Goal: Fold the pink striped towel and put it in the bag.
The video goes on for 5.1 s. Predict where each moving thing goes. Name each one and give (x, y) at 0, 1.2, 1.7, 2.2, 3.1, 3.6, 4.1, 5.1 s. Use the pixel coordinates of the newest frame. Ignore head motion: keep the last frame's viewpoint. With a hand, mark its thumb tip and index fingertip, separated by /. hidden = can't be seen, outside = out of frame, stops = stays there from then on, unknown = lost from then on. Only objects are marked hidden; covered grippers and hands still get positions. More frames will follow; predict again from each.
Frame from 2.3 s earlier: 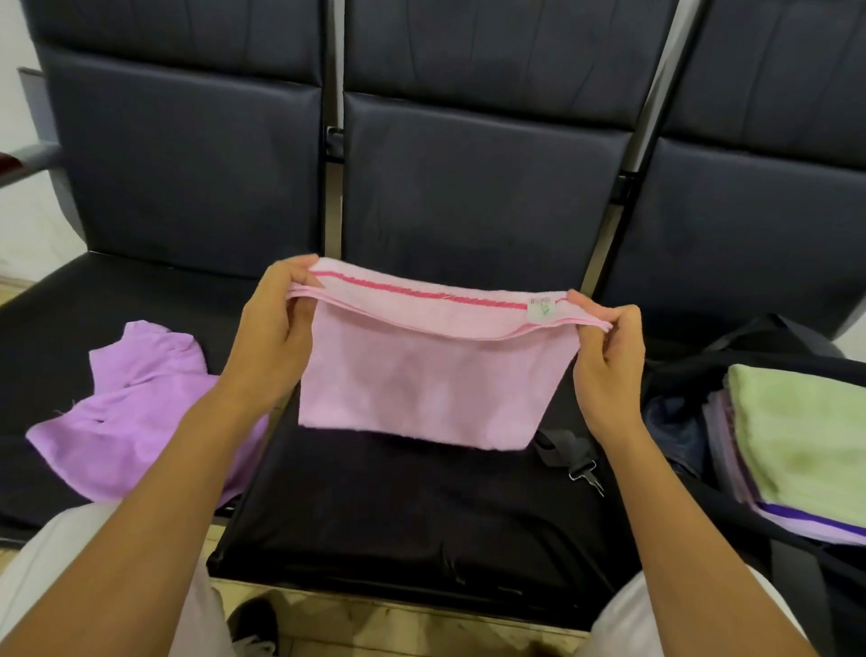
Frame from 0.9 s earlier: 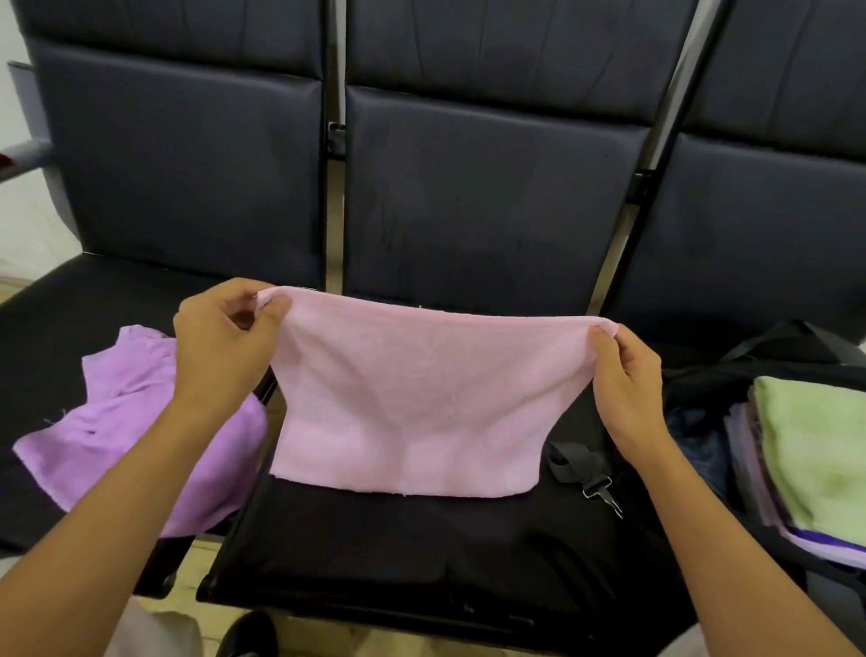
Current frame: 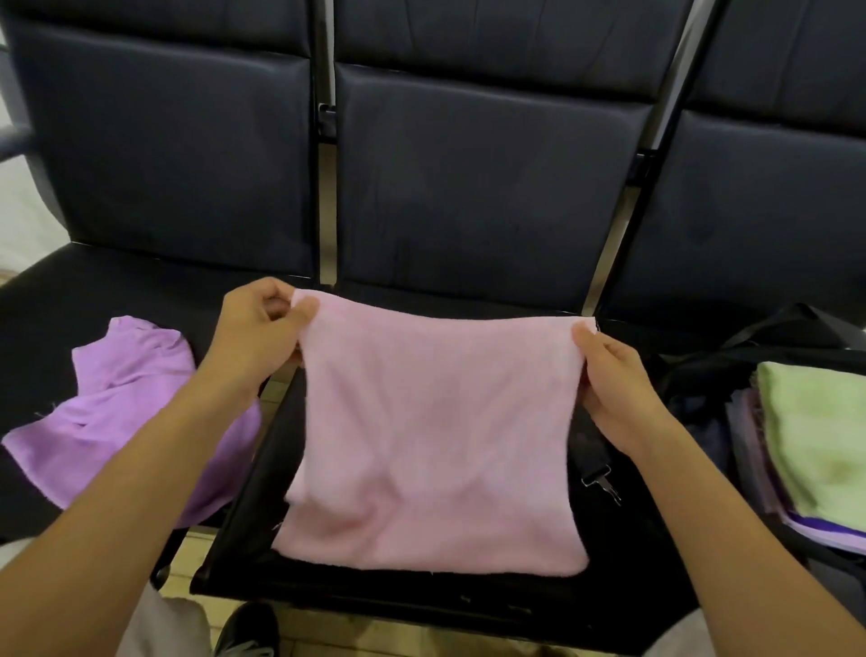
pink striped towel: (437, 440) (434, 437) (431, 440) (447, 421) (404, 398) (393, 401) (408, 446) (423, 380)
left hand: (310, 298)/(309, 305) (427, 346)/(428, 340) (430, 355)/(441, 343) (410, 379)/(406, 353) (357, 310)/(360, 297) (342, 313)/(335, 301) (438, 341)/(426, 338) (340, 287)/(347, 291)
right hand: (576, 325)/(551, 343) (436, 350)/(428, 341) (442, 353)/(435, 339) (482, 334)/(470, 313) (467, 329)/(462, 314) (453, 328)/(450, 310) (429, 362)/(420, 340) (536, 310)/(535, 306)

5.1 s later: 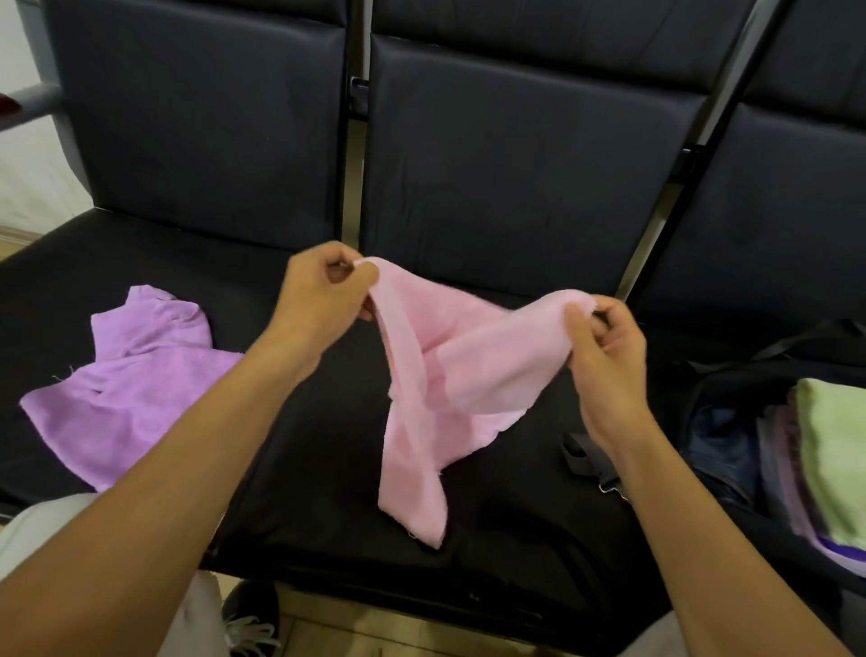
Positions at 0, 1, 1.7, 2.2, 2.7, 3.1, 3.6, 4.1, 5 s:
pink striped towel: (447, 373) (442, 393) (462, 367) (469, 402) (458, 409) (459, 415) (482, 404) (495, 372) (493, 387)
left hand: (367, 269)/(374, 274) (310, 235)/(315, 235) (333, 259)/(339, 267) (438, 326)/(438, 316) (460, 335)/(467, 330) (468, 341)/(471, 336) (477, 369)/(469, 351) (462, 295)/(445, 289) (448, 251)/(477, 272)
right hand: (571, 307)/(569, 303) (622, 314)/(616, 313) (624, 319)/(618, 319) (517, 329)/(512, 329) (482, 337)/(467, 323) (471, 351)/(465, 336) (519, 335)/(506, 320) (585, 306)/(574, 291) (566, 321)/(538, 321)

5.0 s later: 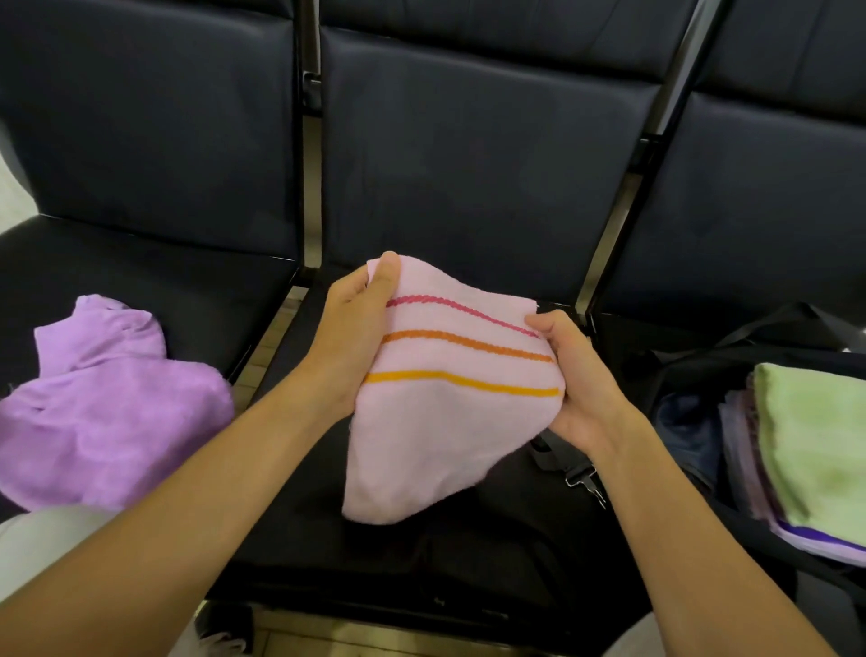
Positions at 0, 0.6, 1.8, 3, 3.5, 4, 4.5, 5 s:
pink striped towel: (447, 386) (467, 398) (458, 314) (452, 363) (452, 357) (450, 345) (461, 337) (464, 335)
left hand: (390, 248)/(423, 268) (446, 334)/(447, 334) (412, 321)/(433, 288) (391, 325)/(417, 302) (368, 289)/(364, 277) (372, 251)/(411, 260) (409, 297)/(404, 233) (414, 306)/(403, 235)
right hand: (519, 315)/(493, 316) (500, 319)/(470, 316) (509, 329)/(488, 302) (513, 331)/(496, 308) (518, 339)/(511, 316) (541, 329)/(531, 298) (548, 314)/(506, 309) (534, 317)/(514, 295)

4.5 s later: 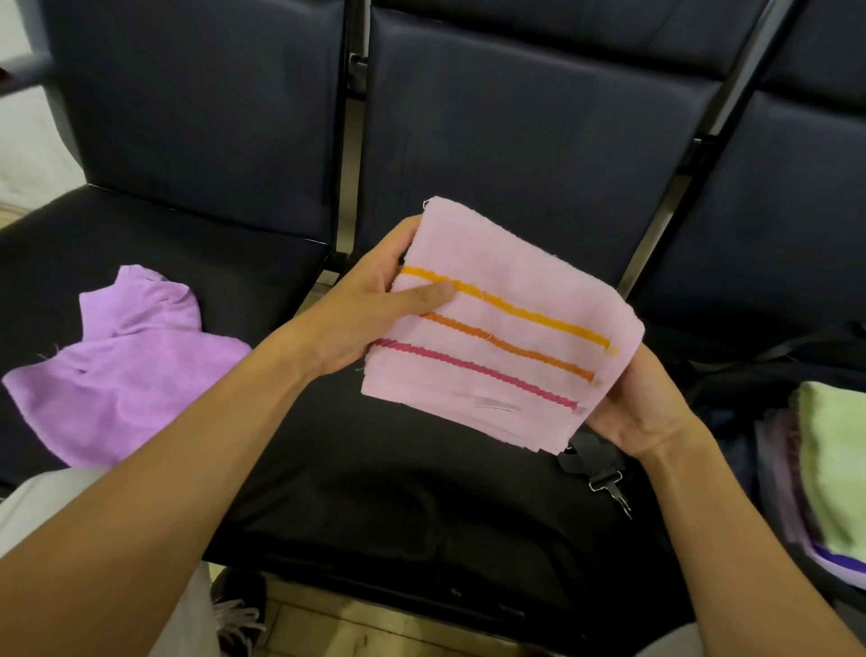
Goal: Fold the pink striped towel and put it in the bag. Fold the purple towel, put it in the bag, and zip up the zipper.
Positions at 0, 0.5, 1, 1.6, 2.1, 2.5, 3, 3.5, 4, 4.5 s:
pink striped towel: (498, 332) (501, 329) (553, 380) (610, 428) (846, 460) outside outside outside stops
left hand: (453, 287)/(452, 222) (455, 297)/(448, 224) (512, 327)/(513, 269) (578, 407)/(559, 319) (829, 457)/(836, 385) outside outside (859, 477)/(855, 435) (666, 397)/(655, 401) (311, 371)/(313, 393)
right hand: (592, 314)/(548, 306) (576, 316)/(557, 293) (632, 348)/(591, 353) (696, 406)/(669, 411) outside outside outside outside (667, 383)/(637, 379) (325, 373)/(301, 377)

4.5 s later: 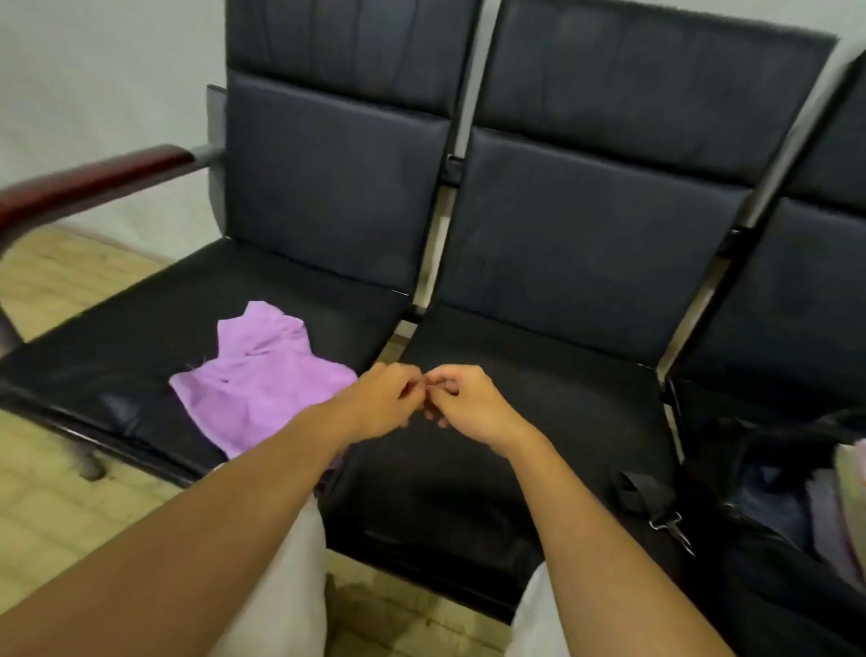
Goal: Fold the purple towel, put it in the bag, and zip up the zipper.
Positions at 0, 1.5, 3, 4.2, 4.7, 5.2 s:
purple towel: (260, 383) (320, 406) (481, 388) (638, 357) (574, 448) (591, 288)
left hand: (421, 389)/(422, 406) (343, 363)/(359, 369) (438, 337)/(437, 353) (555, 15)/(570, 44) (500, 356)/(440, 326) (519, 89)/(507, 92)
right hand: (431, 392)/(413, 393) (366, 363)/(375, 367) (674, 389)/(642, 393) outside (770, 451)/(781, 430) (856, 167)/(842, 158)

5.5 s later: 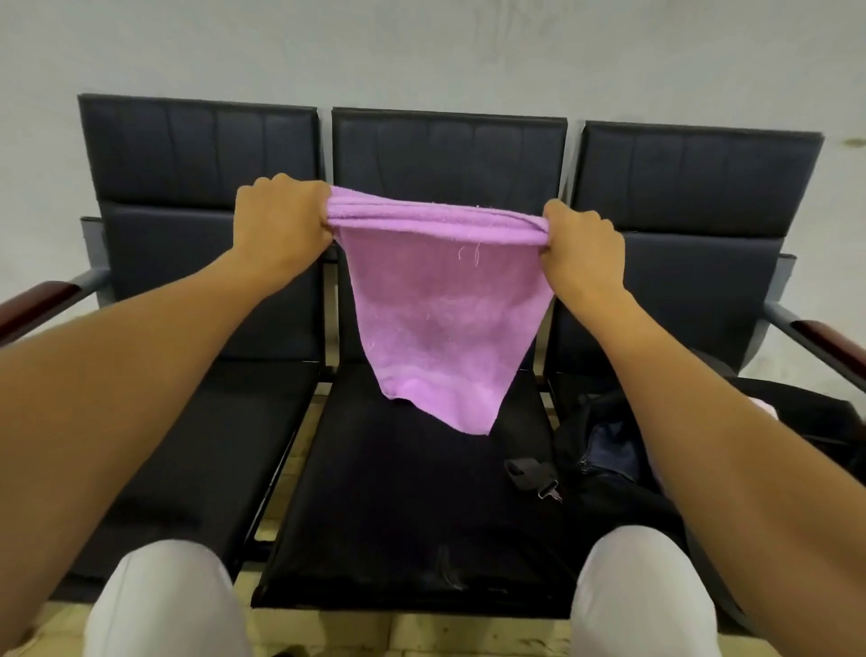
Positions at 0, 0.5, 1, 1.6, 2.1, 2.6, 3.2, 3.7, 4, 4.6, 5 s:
purple towel: (440, 309) (425, 381) (420, 459) (422, 310) (413, 505) (421, 506) (419, 492) (421, 491) (420, 495) (418, 496) (417, 485)
left hand: (325, 208)/(312, 213) (307, 295)/(297, 305) (315, 312)/(295, 308) (319, 291)/(303, 291) (327, 507)/(299, 510) (346, 504)/(344, 517) (366, 431)/(336, 443) (356, 432)/(338, 446) (358, 457)/(341, 463) (348, 457)/(332, 469) (338, 398)/(344, 406)
right hand: (563, 232)/(556, 229) (561, 292)/(557, 316) (513, 327)/(524, 322) (523, 288)/(535, 286) (494, 517)/(520, 504) (484, 494)/(515, 508) (479, 440)/(499, 459) (483, 437)/(492, 452) (488, 457)/(489, 465) (478, 441)/(484, 455) (493, 407)/(494, 419)

